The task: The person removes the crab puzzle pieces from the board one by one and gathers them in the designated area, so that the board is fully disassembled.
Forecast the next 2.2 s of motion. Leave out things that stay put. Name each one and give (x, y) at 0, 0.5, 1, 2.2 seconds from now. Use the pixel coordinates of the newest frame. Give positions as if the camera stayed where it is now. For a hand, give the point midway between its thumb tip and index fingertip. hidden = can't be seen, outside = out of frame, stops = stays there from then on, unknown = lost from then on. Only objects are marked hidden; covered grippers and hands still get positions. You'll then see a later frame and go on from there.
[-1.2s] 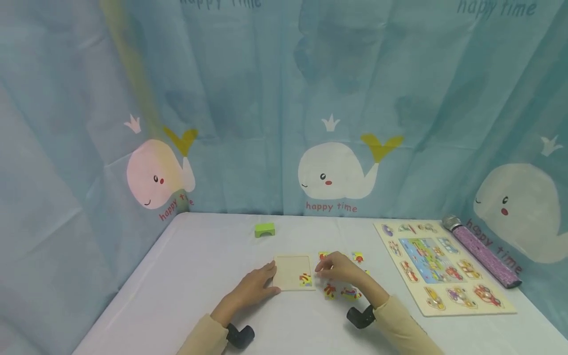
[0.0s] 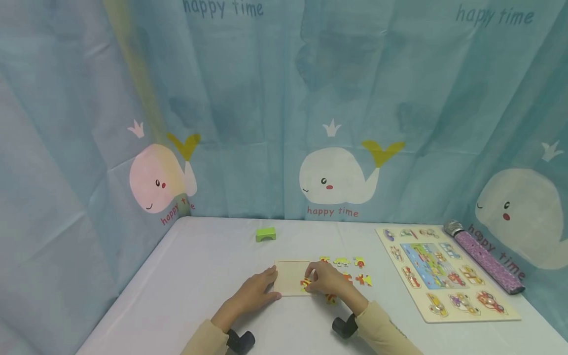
right hand: (300, 287) (303, 281) (310, 281) unknown

